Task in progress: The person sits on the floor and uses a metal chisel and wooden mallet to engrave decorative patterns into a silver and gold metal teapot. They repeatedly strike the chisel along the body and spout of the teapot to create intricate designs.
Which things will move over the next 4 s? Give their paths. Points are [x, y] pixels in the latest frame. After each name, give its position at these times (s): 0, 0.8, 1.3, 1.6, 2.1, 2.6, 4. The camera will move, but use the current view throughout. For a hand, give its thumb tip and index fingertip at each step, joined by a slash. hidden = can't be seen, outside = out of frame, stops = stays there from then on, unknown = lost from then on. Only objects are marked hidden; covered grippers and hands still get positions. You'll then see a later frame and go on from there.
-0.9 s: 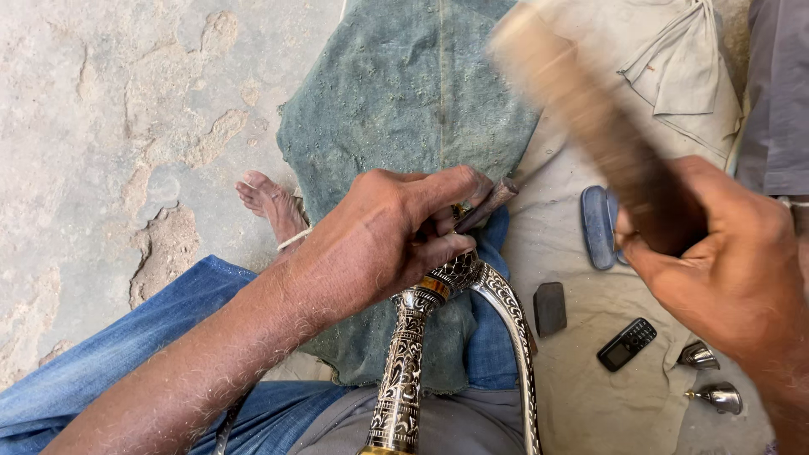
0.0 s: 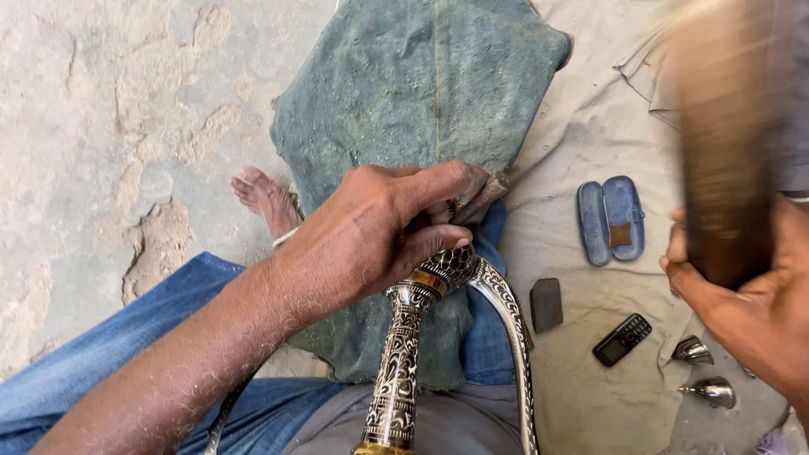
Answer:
wooden mallet stick: [726, 142] [700, 195] [630, 208] [587, 210] [605, 208] [586, 212] [637, 201]
metal chisel: [477, 206] [488, 187] [471, 196] [473, 197] [478, 198] stops
left hand: [470, 241]/[469, 194] [472, 216]/[470, 194] [471, 218]/[484, 178] [466, 223]/[484, 170] [466, 224]/[478, 194] [471, 220]/[488, 186] [475, 217]/[496, 167]
right hand: [673, 264]/[684, 238] [619, 282]/[647, 245] [597, 275]/[607, 240] [591, 281]/[591, 245] [591, 282]/[593, 259] [590, 281]/[589, 254] [592, 275]/[598, 244]

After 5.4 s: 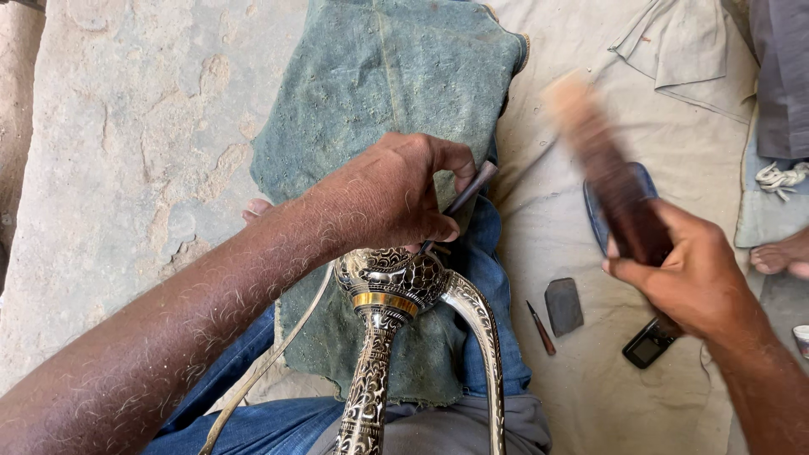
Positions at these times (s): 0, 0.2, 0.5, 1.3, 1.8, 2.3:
wooden mallet stick: [617, 196] [593, 213] [664, 179] [608, 201] [718, 167] [593, 232]
metal chisel: [461, 201] [459, 203] [462, 200] [464, 202] [465, 200] [479, 197]
left hand: [450, 229]/[462, 184] [450, 230]/[458, 190] [457, 227]/[470, 162] [453, 230]/[463, 183] [456, 231]/[472, 170] [449, 228]/[472, 174]
right hand: [611, 261]/[612, 229] [603, 267]/[605, 237] [622, 261]/[622, 229] [618, 261]/[619, 228] [638, 264]/[642, 229] [602, 302]/[604, 271]

